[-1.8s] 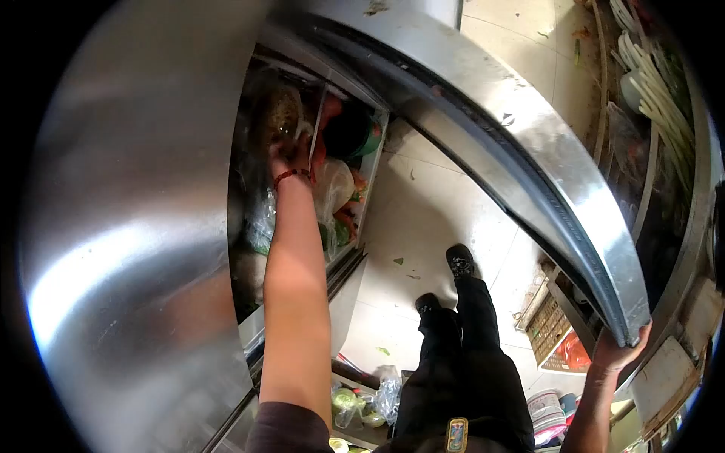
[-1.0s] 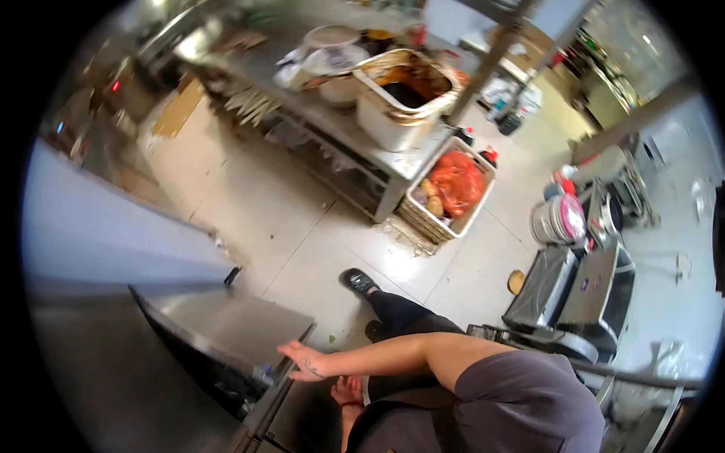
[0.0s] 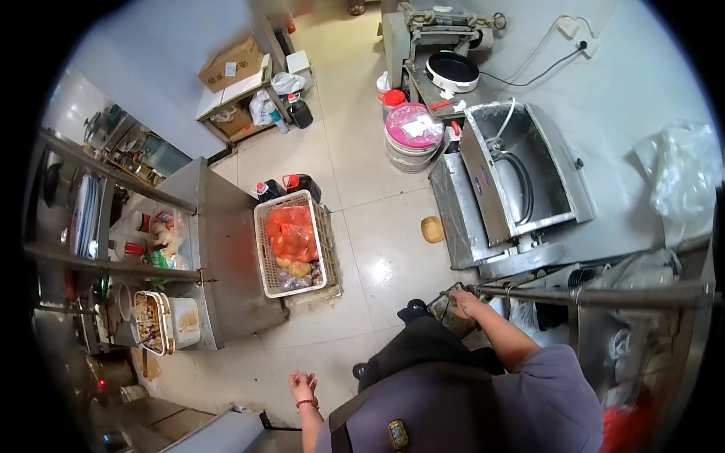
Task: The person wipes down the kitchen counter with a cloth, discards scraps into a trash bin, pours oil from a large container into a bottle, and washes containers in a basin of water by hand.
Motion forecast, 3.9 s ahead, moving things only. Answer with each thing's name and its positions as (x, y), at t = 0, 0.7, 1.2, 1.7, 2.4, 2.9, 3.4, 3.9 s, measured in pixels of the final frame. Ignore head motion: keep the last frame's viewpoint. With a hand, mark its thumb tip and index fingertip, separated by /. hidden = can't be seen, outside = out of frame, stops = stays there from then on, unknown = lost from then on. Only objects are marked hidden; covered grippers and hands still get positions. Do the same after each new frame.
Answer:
clear plastic bag: (417, 126) (417, 126) (422, 131) (373, 119) (225, 88) (208, 103) (176, 141) (141, 166)
crumpled white cloth: hidden hidden (424, 134) (372, 120) (230, 72) (202, 79) (167, 116) (131, 144)
left hand: (303, 375)/(297, 373) (283, 211)/(282, 209) (321, 224)/(314, 233) (326, 119)/(323, 122) (225, 86)/(231, 81) (196, 97)/(200, 91) (169, 127)/(167, 125) (134, 151)/(134, 149)
right hand: (449, 306)/(450, 294) (419, 153)/(431, 154) (426, 142)/(432, 123) (377, 115)/(378, 116) (235, 64)/(225, 55) (203, 74)/(198, 80) (165, 111)/(162, 114) (127, 142)/(125, 141)

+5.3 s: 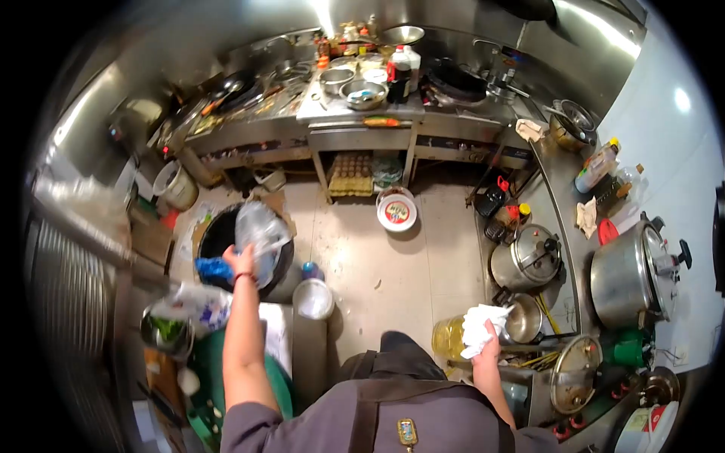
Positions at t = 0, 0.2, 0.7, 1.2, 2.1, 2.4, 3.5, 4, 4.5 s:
clear plastic bag: (261, 233) (222, 244) (242, 236) stops
crumpled white cloth: (483, 327) (477, 243) (477, 158) (468, 99) (451, 91) (446, 95) (501, 97) (525, 117) hidden
left hand: (250, 244)/(230, 246) (222, 235)/(199, 248) (233, 204)/(211, 220) (309, 218)/(288, 223) (329, 168)/(314, 162) (308, 178)/(293, 176) (366, 161)/(355, 156) (377, 272)/(364, 272) (395, 208)/(384, 209)
right hand: (488, 320)/(480, 314) (479, 237)/(476, 233) (479, 152)/(476, 153) (468, 94)/(470, 97) (456, 89)/(466, 87) (448, 98)/(458, 89) (502, 94)/(506, 94) (527, 117)/(534, 113) (486, 113)/(489, 107)

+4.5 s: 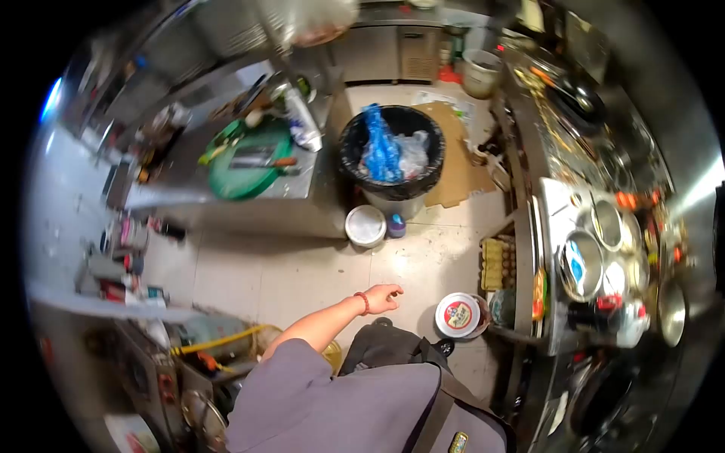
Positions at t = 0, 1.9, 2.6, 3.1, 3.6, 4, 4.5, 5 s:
white bag with blue and red print: (301, 119) (235, 114) (122, 193) (111, 190) (121, 163) stops
brown food piece in wrap: hidden (155, 170) (155, 170) (159, 173) (157, 166) (141, 166) (131, 162) (128, 159)
dark jar with white lid: hidden (139, 175) (139, 175) (139, 175) (139, 175) (137, 172) (124, 165) (125, 165)
left hand: (396, 306)/(401, 293) (191, 292)/(191, 293) (122, 202)/(128, 198) (107, 193)/(108, 192) (120, 168)/(119, 170) (136, 175)/(132, 167) (125, 167)/(120, 162) (126, 167)/(119, 164)
right hand: (535, 439)/(542, 444) (225, 96)/(227, 90) (116, 187)/(113, 186) (159, 170)/(158, 167) (154, 169)/(156, 167) (139, 168)/(143, 165) (129, 165)/(132, 162) (146, 162)/(152, 152)

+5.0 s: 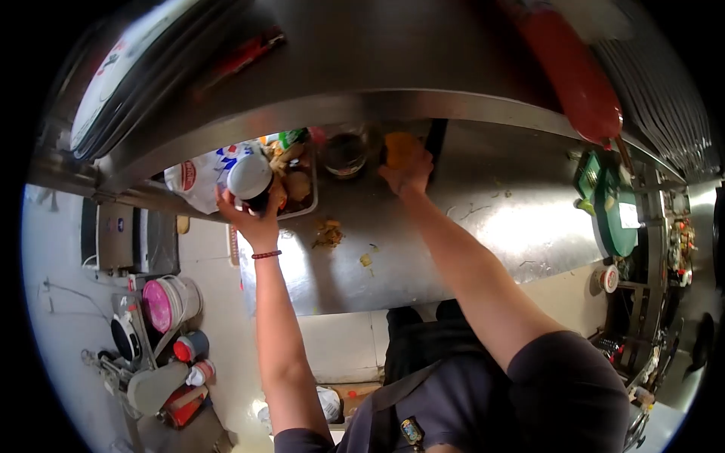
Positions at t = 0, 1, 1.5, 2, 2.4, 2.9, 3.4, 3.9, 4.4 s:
dark jar with white lid: (252, 181) (267, 180) stops
dark container with yellow lid: (401, 149) hidden hidden (270, 138) (270, 138) (270, 138) hidden hidden hidden
long black knife: (436, 145) (432, 146) (421, 225) (218, 196) (235, 183) (230, 205) (248, 198) hidden hidden
green pepper piece: (585, 206) (585, 206) (585, 206) (585, 206) (585, 206) (585, 206) (585, 206) (589, 207) (616, 203)
left hand: (276, 191)/(221, 185) (294, 268)/(250, 261) (348, 306)/(318, 287) (311, 346)/(286, 336) (303, 353)/(277, 346) (311, 343)/(289, 333) (352, 284)/(331, 265) (535, 261)/(529, 237) (622, 217)/(624, 206)
right hand: (383, 170)/(417, 145) (424, 149)/(439, 137) (433, 274)/(430, 258) (226, 208)/(226, 190) (221, 169)/(233, 157) (212, 191)/(212, 178) (530, 268)/(534, 251) (582, 207)/(588, 204) (612, 208)/(619, 201)

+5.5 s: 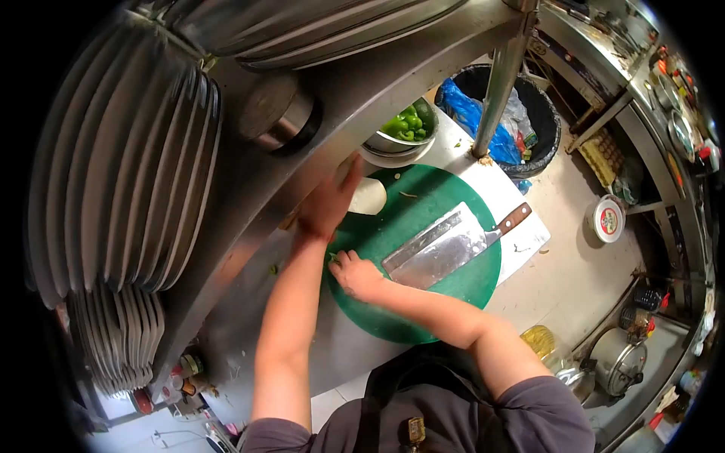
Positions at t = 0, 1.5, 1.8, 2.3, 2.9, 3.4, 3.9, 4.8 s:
steel bowl of green peppers: (402, 127) (393, 144) (402, 156) (395, 146) (379, 128) stops
green plastic grater: hidden hidden (310, 257) (282, 342) (262, 393) (274, 440) outside (250, 452)
beige wiping cloth: hidden hidden hidden hidden (221, 272) (232, 322) (221, 435) (222, 378)
left hand: (361, 158)/(351, 148) (344, 166)/(331, 146) (323, 288)/(294, 259) (303, 363)/(265, 351) (280, 405)/(254, 404) (280, 441)/(274, 445) outside outside
right hand: (343, 279)/(339, 270) (385, 118)/(392, 96) (379, 132)/(380, 121) (349, 191)/(348, 163) (253, 291)/(246, 271) (235, 310)/(239, 306) (218, 426)/(213, 420) (229, 369)/(228, 359)

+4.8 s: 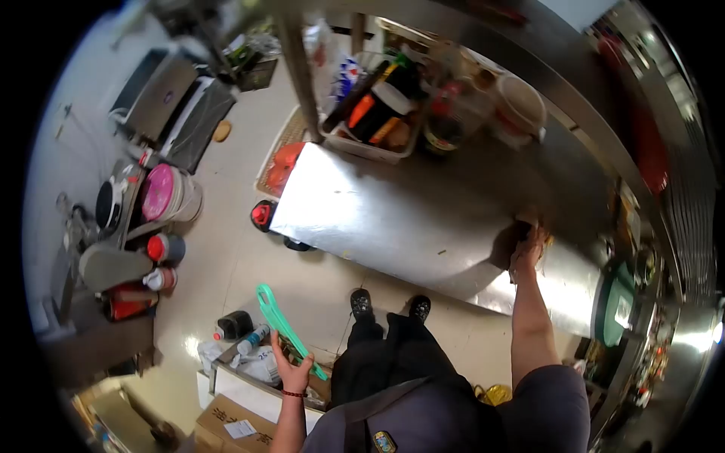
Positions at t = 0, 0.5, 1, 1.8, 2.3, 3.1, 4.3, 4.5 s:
green plastic grater: (288, 332) (294, 327) (316, 315) (325, 321) (338, 315) (301, 327) (344, 332) (345, 326)
beige wiping cloth: (529, 232) (355, 223) (529, 253) (493, 155) (573, 226) (435, 219) hidden hidden
left hand: (309, 358)/(277, 333) (314, 354)/(284, 326) (329, 342)/(305, 313) (339, 345)/(314, 319) (352, 343)/(326, 315) (315, 350)/(290, 327) (362, 356)/(336, 346) (362, 351)/(338, 339)
right hand: (513, 224)/(519, 215) (358, 253)/(359, 234) (504, 264)/(507, 249) (460, 142)/(458, 131) (555, 218)/(563, 211) (417, 215)/(420, 196) (497, 156)/(501, 142) (491, 157)/(495, 143)

